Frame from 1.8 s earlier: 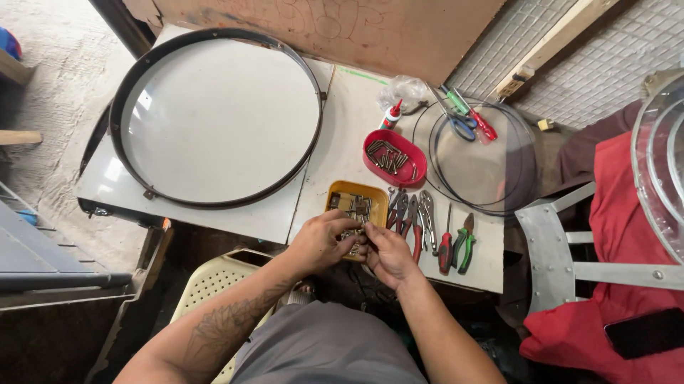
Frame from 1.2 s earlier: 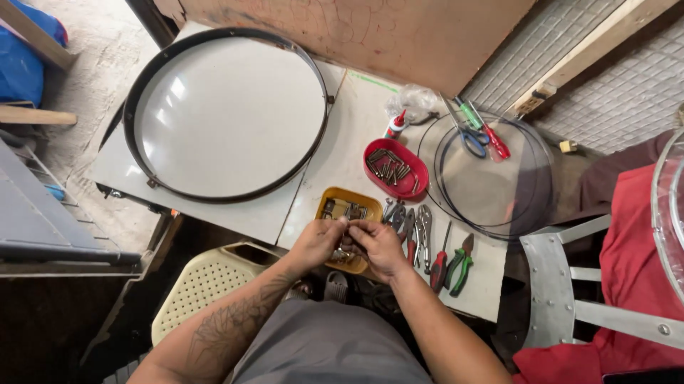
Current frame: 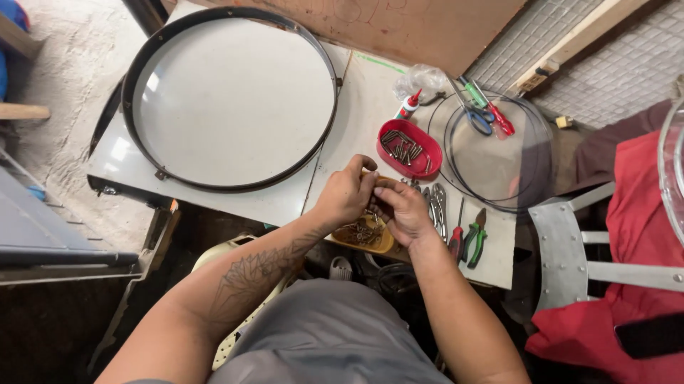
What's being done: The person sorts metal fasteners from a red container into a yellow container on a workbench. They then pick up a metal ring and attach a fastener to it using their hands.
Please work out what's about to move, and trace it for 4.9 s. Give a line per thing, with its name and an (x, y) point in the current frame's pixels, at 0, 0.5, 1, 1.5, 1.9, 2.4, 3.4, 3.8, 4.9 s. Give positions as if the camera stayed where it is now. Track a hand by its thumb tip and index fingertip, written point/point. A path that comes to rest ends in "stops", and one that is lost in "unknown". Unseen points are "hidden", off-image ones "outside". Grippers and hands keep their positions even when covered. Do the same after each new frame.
small metal bracket: (374, 187) (381, 193) (376, 178) (354, 183) hidden hidden (363, 187) (352, 187) (258, 229)
left hand: (375, 174)/(373, 168) (380, 194)/(377, 195) (379, 178)/(376, 167) (353, 188)/(349, 189) (326, 209)/(324, 207) (332, 200)/(332, 192) (362, 193)/(361, 182) (350, 199)/(354, 194) (261, 232)/(255, 227)
right hand: (375, 189)/(377, 183) (388, 195)/(387, 188) (384, 185)/(384, 178) (395, 187)/(390, 185) (372, 197)/(375, 202) (376, 188)/(381, 196) (371, 188)/(360, 190) (360, 182)/(353, 192) (279, 195)/(280, 187)

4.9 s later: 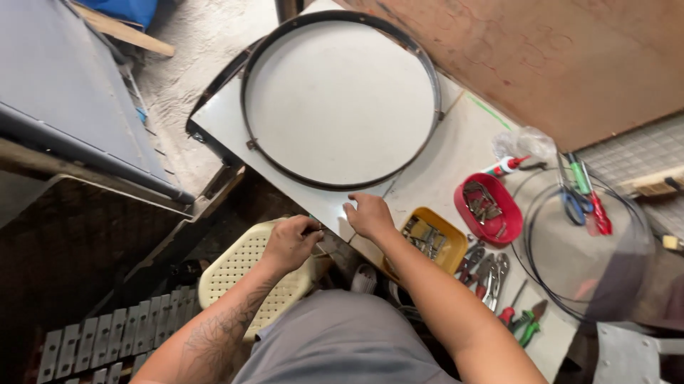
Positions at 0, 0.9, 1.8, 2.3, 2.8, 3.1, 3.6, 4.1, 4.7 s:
black metal hoop: (341, 100) (344, 112) (349, 123) (353, 124) (355, 124) (356, 124) (355, 125) (359, 131) (360, 142)
small metal bracket: (320, 230) (323, 206) (329, 212) (352, 218) (356, 218) (357, 218) (356, 220) (356, 227) (358, 240)
left hand: (320, 234)/(317, 227) (322, 201)/(321, 197) (326, 206)/(322, 191) (349, 212)/(342, 206) (354, 208)/(347, 204) (354, 209)/(347, 205) (355, 210)/(347, 206) (356, 218)/(347, 213) (357, 233)/(348, 226)
right hand: (348, 204)/(350, 196) (354, 196)/(354, 190) (360, 206)/(361, 198) (447, 232)/(448, 226) (419, 255)/(420, 251) (434, 243)/(434, 240) (419, 266)/(420, 259) (417, 255)/(420, 255) (396, 240)/(396, 234)

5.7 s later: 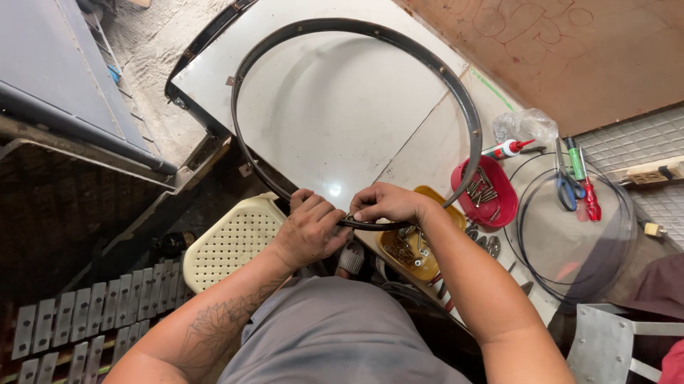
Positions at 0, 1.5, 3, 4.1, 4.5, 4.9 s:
right hand: (353, 219)/(354, 218) (366, 191)/(358, 191) (387, 191)/(384, 183) (355, 213)/(353, 210) (358, 214)/(351, 210) (354, 214)/(356, 214)

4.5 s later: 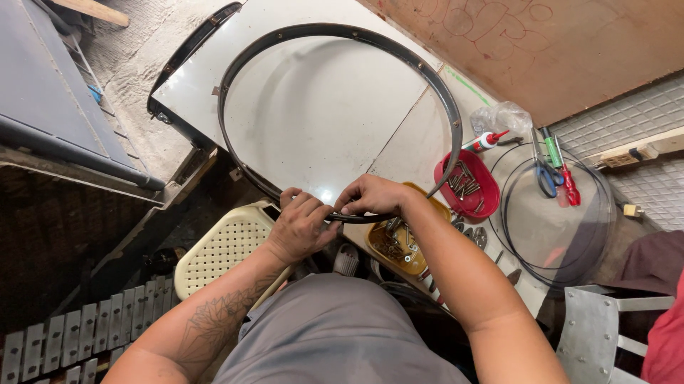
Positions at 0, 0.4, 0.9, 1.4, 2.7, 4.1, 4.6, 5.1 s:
black metal hoop: (340, 123) (340, 123) (340, 124) (340, 123) (339, 125) (344, 134) (346, 141) (346, 144)
right hand: (343, 213)/(336, 209) (340, 213)/(342, 213) (336, 212)/(334, 214) (337, 211)/(337, 209) (335, 212)/(337, 215) (341, 216)/(337, 218) (336, 211)/(335, 216) (332, 214)/(351, 216)

